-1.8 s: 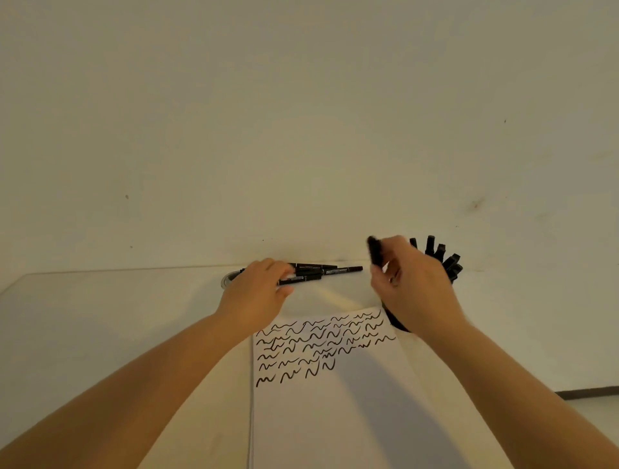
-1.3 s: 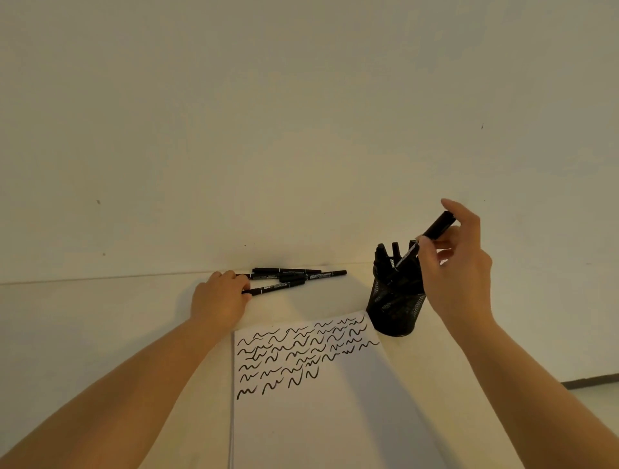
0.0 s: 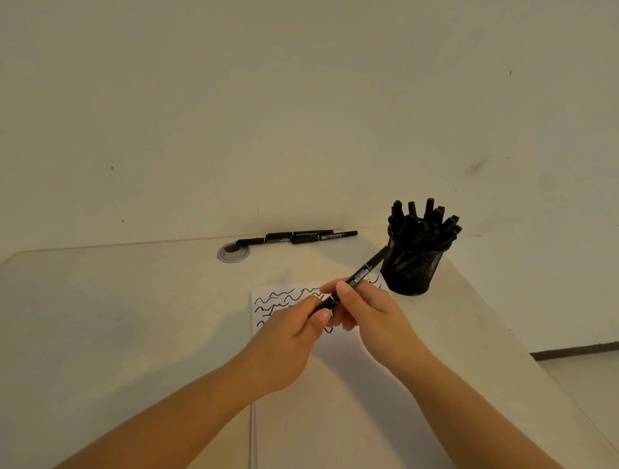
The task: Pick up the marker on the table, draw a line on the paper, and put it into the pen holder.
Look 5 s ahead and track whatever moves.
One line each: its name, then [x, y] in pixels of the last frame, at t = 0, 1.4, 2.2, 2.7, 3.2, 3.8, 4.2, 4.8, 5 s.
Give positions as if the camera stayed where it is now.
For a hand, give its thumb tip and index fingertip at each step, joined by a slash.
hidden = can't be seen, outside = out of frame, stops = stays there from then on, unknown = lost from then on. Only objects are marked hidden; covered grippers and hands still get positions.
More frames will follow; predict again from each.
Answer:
black marker: [350, 282] [384, 296] [370, 313] [342, 329] [336, 335] [321, 318] [326, 300] [450, 182] [438, 191]
left hand: [327, 309]/[340, 322] [293, 332]/[291, 337] [301, 339]/[302, 334] [310, 349]/[306, 352] [304, 350]/[300, 366] [294, 334]/[293, 345] [318, 303]/[306, 317] [309, 240]/[307, 228] [301, 241]/[302, 229]
right hand: [335, 282]/[319, 293] [362, 298]/[361, 307] [367, 307]/[363, 313] [343, 322]/[346, 330] [335, 337]/[331, 334] [353, 295]/[365, 279] [330, 309]/[334, 298] [426, 189]/[466, 131] [416, 198]/[442, 149]

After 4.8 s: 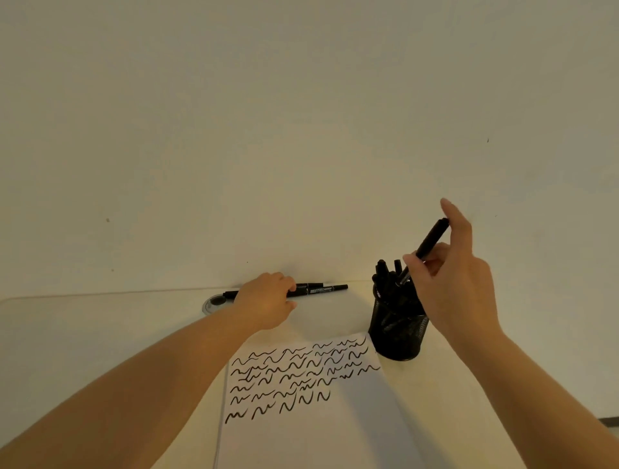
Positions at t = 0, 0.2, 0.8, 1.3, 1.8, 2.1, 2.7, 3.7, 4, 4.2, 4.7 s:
black marker: [424, 250] [413, 258] hidden hidden hidden hidden hidden hidden hidden hidden hidden
black marker: [315, 290] [315, 290] [317, 292] [336, 325] [362, 390] [431, 372] [383, 358] [385, 369] [375, 379] [356, 389] [342, 400]
left hand: [295, 296]/[294, 283] [288, 295]/[291, 282] [301, 291]/[293, 286] [311, 345]/[314, 344] [316, 438]/[300, 437] [294, 418]/[285, 435] [321, 444]/[313, 444] [312, 428]/[305, 442] [314, 424]/[308, 442] [314, 427]/[308, 447] [305, 426]/[303, 449]
right hand: [404, 253]/[438, 201] [396, 261]/[417, 216] [396, 274]/[398, 278] [347, 335]/[336, 336] [347, 370]/[331, 404] [410, 360]/[391, 382] [361, 361]/[354, 364] [366, 357]/[354, 371] [363, 365]/[349, 385] [350, 374]/[344, 386] [317, 400]/[324, 408]

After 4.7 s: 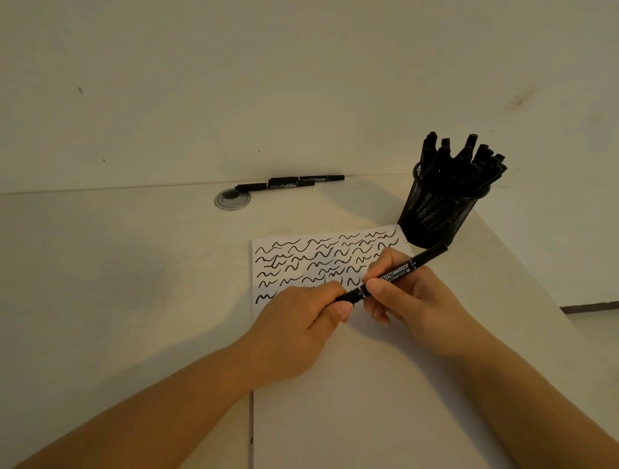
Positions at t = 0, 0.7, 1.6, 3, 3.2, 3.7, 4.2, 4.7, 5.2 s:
black marker: [387, 278] [343, 263] [455, 127] hidden hidden hidden hidden hidden hidden
black marker: [275, 186] [275, 186] [277, 190] [413, 238] [430, 243] [462, 236] [456, 246] [479, 245] [441, 264]
left hand: [349, 301]/[347, 322] [348, 264]/[337, 288] [265, 187]/[262, 181] [368, 261]/[374, 290] [380, 270]/[370, 283] [369, 299]/[360, 298] [363, 299]/[358, 299] [362, 296]/[355, 299] [357, 297]/[350, 307]
right hand: [361, 277]/[367, 285] [358, 268]/[347, 257] [446, 125]/[465, 87] [401, 226]/[383, 242] [417, 225]/[406, 250] [420, 232]/[423, 241] [420, 245]/[422, 253] [434, 239]/[436, 239] [429, 257]/[419, 265]

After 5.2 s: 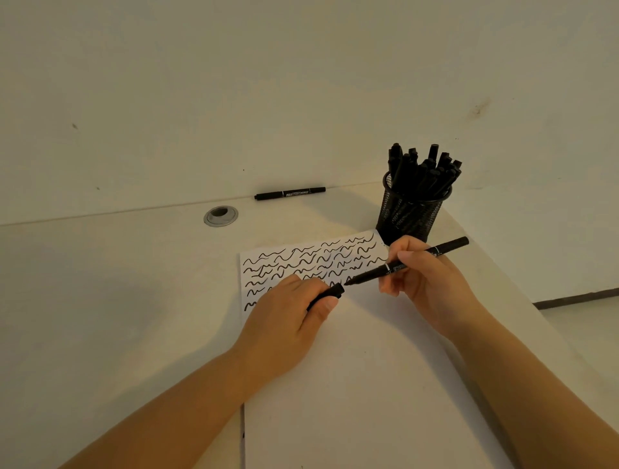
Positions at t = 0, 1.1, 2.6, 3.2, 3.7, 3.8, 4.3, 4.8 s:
black marker: [407, 261] [373, 282] [450, 133] [417, 158] hidden hidden hidden hidden
black marker: [290, 193] [290, 193] [290, 193] [291, 198] [296, 178] [298, 186] [311, 208] [341, 272]
left hand: [335, 297]/[330, 308] [333, 295]/[328, 308] [277, 198]/[280, 186] [274, 197]/[271, 195] [274, 186]/[273, 191] [277, 198]/[276, 202] [283, 232]/[297, 252] [294, 312]/[300, 342]
right hand: [398, 257]/[389, 264] [356, 287]/[365, 283] [453, 118]/[456, 106] [408, 161]/[409, 120] [407, 187]/[407, 153] [407, 188]/[405, 155] [348, 209]/[328, 209] [304, 277]/[293, 299]

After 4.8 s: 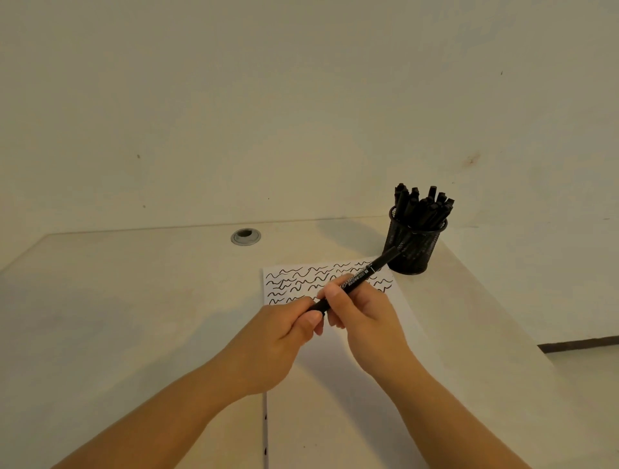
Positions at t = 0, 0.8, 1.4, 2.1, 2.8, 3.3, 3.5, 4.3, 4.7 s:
black marker: [356, 280] [323, 276] [307, 296] [335, 280] [307, 292] [302, 296] [300, 298] [310, 274] [421, 242]
left hand: [317, 311]/[320, 336] [258, 291]/[266, 306] [257, 290]/[260, 307] [258, 296]/[267, 302] [269, 307]/[278, 304] [275, 307]/[280, 322] [273, 311]/[279, 328] [291, 272]/[286, 274] [413, 250]/[399, 215]
right hand: [325, 284]/[316, 300] [303, 278]/[300, 283] [286, 301]/[290, 305] [316, 277]/[317, 282] [311, 283]/[302, 290] [293, 291]/[298, 301] [292, 295]/[296, 304] [312, 277]/[318, 273] [407, 252]/[409, 244]

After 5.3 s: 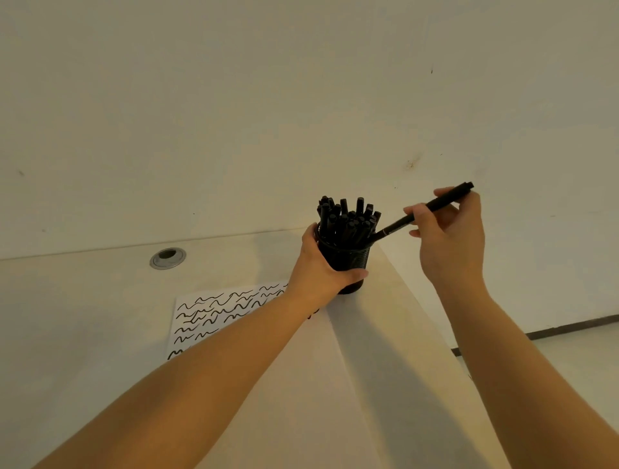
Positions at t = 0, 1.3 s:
black marker: [422, 213] [368, 227]
right hand: [418, 203]/[436, 190] [371, 239]/[373, 210]

